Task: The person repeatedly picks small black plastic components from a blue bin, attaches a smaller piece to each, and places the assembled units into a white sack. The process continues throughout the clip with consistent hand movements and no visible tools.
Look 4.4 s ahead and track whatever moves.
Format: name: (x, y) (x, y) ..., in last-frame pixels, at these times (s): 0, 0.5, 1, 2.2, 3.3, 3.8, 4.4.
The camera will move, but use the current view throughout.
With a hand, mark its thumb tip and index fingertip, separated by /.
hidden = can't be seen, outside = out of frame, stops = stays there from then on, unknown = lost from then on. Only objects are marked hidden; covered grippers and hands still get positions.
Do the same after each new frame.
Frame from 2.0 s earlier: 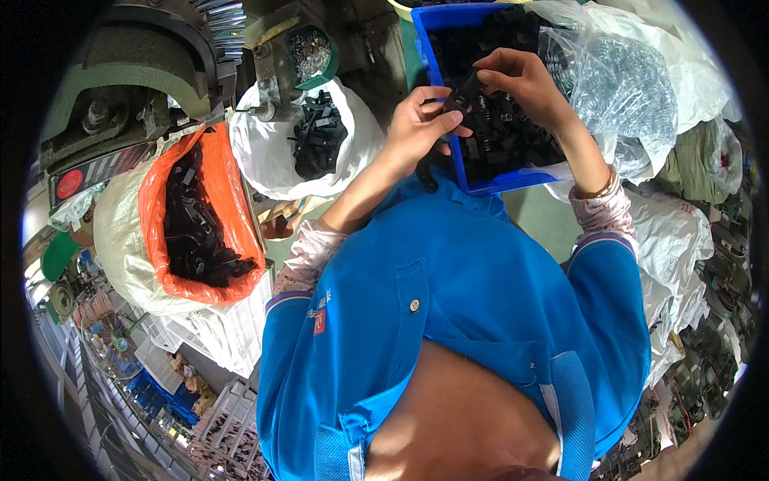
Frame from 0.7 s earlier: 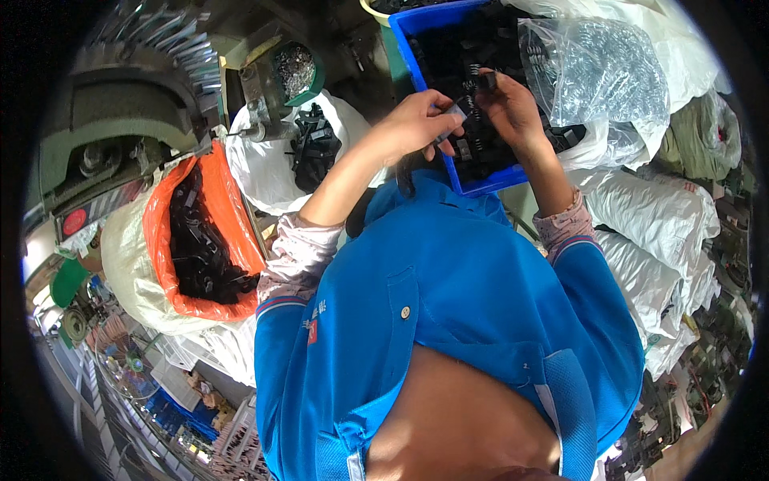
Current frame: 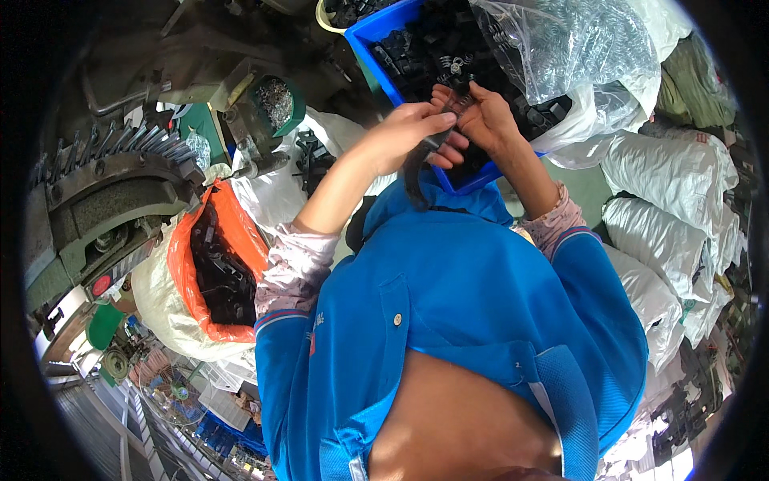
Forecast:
curved black plastic lever: (421, 154) (430, 97) (390, 101) (396, 137) (406, 142) (397, 135) (357, 98)
small black block with spring: (460, 89) (454, 84) (436, 85) (440, 69) (429, 82) (415, 84) hidden
left hand: (453, 110)/(457, 120) (445, 101)/(427, 87) (411, 99)/(402, 85) (414, 112)/(422, 90) (420, 107)/(427, 87) (413, 104)/(414, 87) (368, 107)/(360, 124)
right hand: (474, 81)/(445, 85) (462, 74)/(436, 74) (460, 80)/(446, 77) (455, 52)/(445, 48) (432, 69)/(428, 67) (416, 75)/(413, 71) (369, 21)/(368, 22)

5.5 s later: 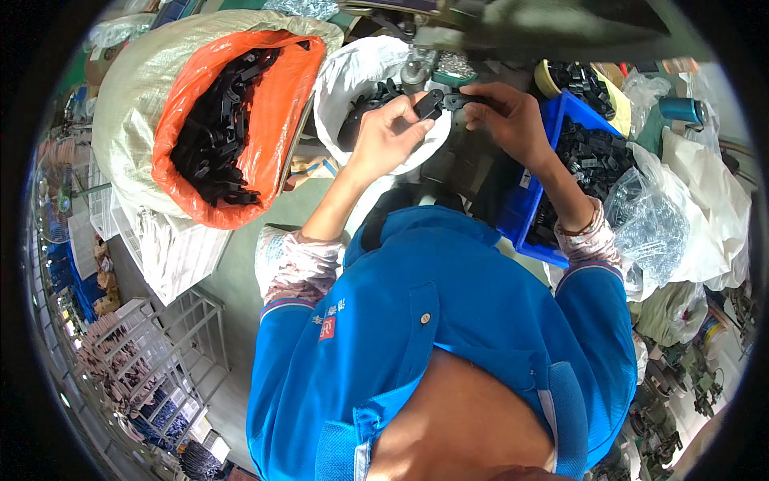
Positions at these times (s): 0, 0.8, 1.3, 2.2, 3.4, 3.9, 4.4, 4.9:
curved black plastic lever: (421, 108) (404, 70) (398, 66) hidden hidden hidden hidden hidden
black plastic bracket: (466, 101) (445, 68) (442, 68) hidden hidden hidden hidden hidden
curved black plastic lever: hidden hidden hidden hidden (225, 95) (363, 115) (552, 142) (544, 138)
left hand: (429, 125)/(409, 125) (399, 79)/(412, 57) (390, 81)/(392, 69) (283, 88)/(278, 76) (248, 103)/(247, 102) (384, 117)/(382, 110) (561, 166)/(563, 153) (555, 164)/(557, 149)
right hand: (472, 108)/(464, 90) (441, 76)/(440, 68) (465, 69)/(461, 58) (487, 58)/(489, 55) (456, 93)/(458, 85) (612, 140)/(618, 133) (575, 196)/(577, 186) (559, 209)/(565, 204)

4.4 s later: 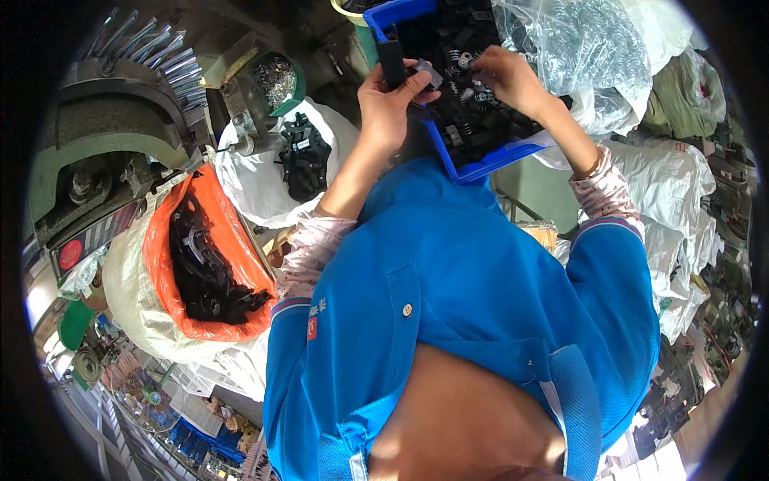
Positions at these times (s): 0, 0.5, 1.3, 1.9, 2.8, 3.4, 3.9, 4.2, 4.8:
curved black plastic lever: (393, 67) (382, 73) (421, 84) (417, 91) (419, 85) (410, 122) (395, 132) (393, 129) (386, 101)
small black block with spring: (427, 75) (417, 84) (443, 95) (445, 109) (457, 96) (460, 63) (428, 66) (419, 69) (405, 76)
left hand: (422, 76)/(414, 63) (412, 82)/(406, 66) (447, 109)/(444, 88) (443, 97)/(434, 78) (436, 97)/(433, 84) (418, 107)/(428, 94) (408, 110)/(417, 98) (405, 107)/(415, 96) (402, 100)/(389, 94)
right hand: (479, 80)/(472, 70) (485, 102)/(486, 91) (462, 91)/(457, 81) (455, 108)/(448, 96) (475, 98)/(463, 89) (484, 52)/(469, 44) (443, 48)/(430, 44) (429, 55)/(418, 52) (418, 77)/(407, 72)

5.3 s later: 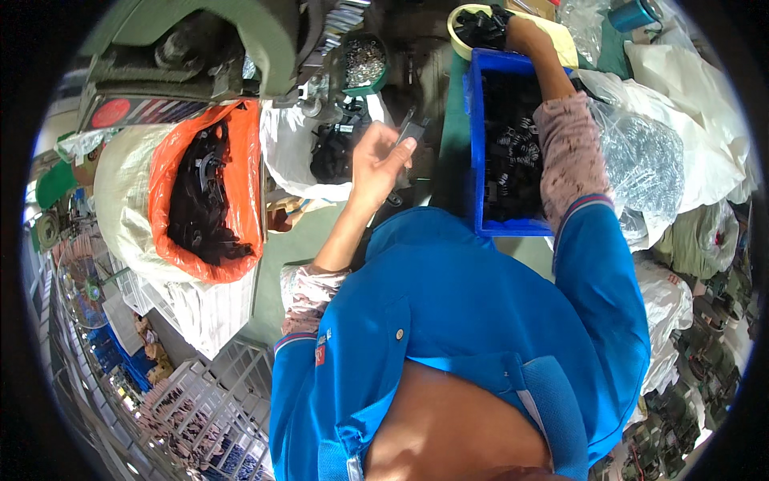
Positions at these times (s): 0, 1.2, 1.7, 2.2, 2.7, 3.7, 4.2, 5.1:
curved black plastic lever: (408, 135) (317, 133) (301, 108) (311, 102) (301, 105) hidden hidden hidden
black plastic bracket: hidden (349, 107) (331, 91) (340, 89) (330, 94) hidden hidden hidden
curved black plastic lever: hidden hidden hidden hidden hidden (213, 161) (209, 185) (477, 172)
left hand: (413, 143)/(400, 148) (322, 146)/(307, 149) (301, 121)/(301, 95) (311, 115)/(307, 101) (302, 120)/(298, 109) (217, 176)/(209, 165) (199, 184)/(202, 179) (498, 197)/(506, 174)
right hand: (508, 36)/(514, 34) (354, 114)/(336, 100) (332, 101)/(326, 85) (335, 96)/(334, 83) (389, 67)/(378, 48) (340, 82)/(338, 78) (300, 89)/(303, 96) (501, 205)/(507, 194)

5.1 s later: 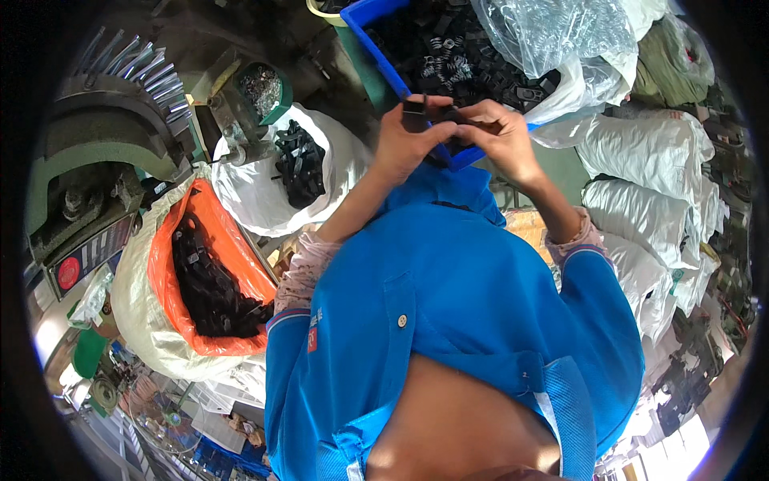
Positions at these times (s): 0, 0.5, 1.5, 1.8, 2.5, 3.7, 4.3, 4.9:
curved black plastic lever: (415, 115) (378, 108) (346, 127) (288, 169) (268, 205) (307, 156) (317, 166) (273, 151)
small black block with spring: (449, 115) (414, 99) (381, 98) (320, 125) (272, 146) (295, 130) hidden hidden
left hand: (449, 126)/(444, 100) (415, 111)/(409, 91) (380, 115)/(365, 102) (307, 145)/(298, 143) (258, 184)/(255, 181) (317, 146)/(293, 149) (320, 154)/(317, 170) (287, 154)/(283, 173)
right hand: (459, 131)/(459, 118) (466, 113)/(464, 103) (402, 87)/(381, 71) (332, 109)/(324, 114) (279, 130)/(272, 134) (311, 124)/(300, 128) outside outside

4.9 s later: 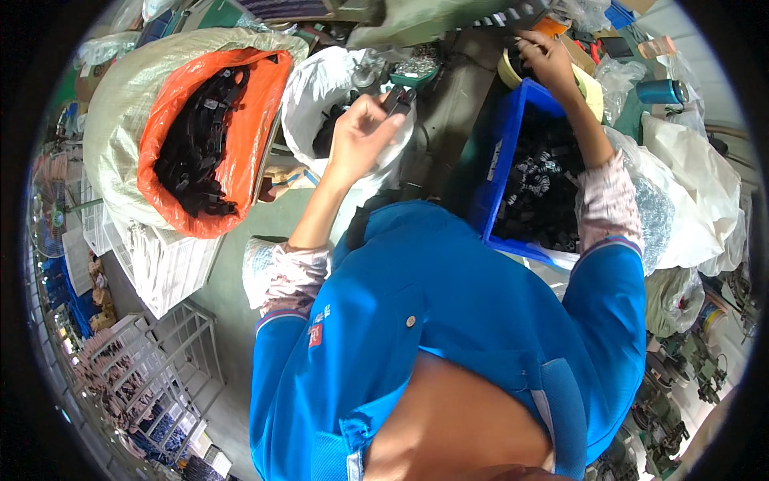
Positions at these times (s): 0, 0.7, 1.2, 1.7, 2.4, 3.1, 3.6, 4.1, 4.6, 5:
curved black plastic lever: (393, 106) (362, 101) (357, 83) (367, 77) (351, 71) hidden hidden hidden hidden hidden
black plastic bracket: (519, 55) (404, 88) (396, 80) (406, 77) (386, 66) hidden hidden hidden hidden hidden
curved black plastic lever: hidden hidden hidden hidden hidden hidden (165, 146) (323, 150) (479, 165) (482, 173)
left hand: (398, 119)/(381, 127) (367, 117)/(343, 116) (350, 100)/(347, 85) (363, 88)/(375, 62) (348, 86)/(345, 73) (228, 127)/(217, 123) (152, 146)/(155, 143) (325, 118)/(334, 112) (495, 191)/(504, 179) (494, 196)/(503, 177)
right hand: (518, 43)/(516, 36) (413, 90)/(408, 81) (391, 86)/(388, 72) (396, 80)/(396, 71) (433, 71)/(433, 61) (437, 62)/(437, 60) (368, 62)/(369, 57) (464, 146)/(468, 133) (559, 225)/(566, 213) (517, 194)/(527, 187)

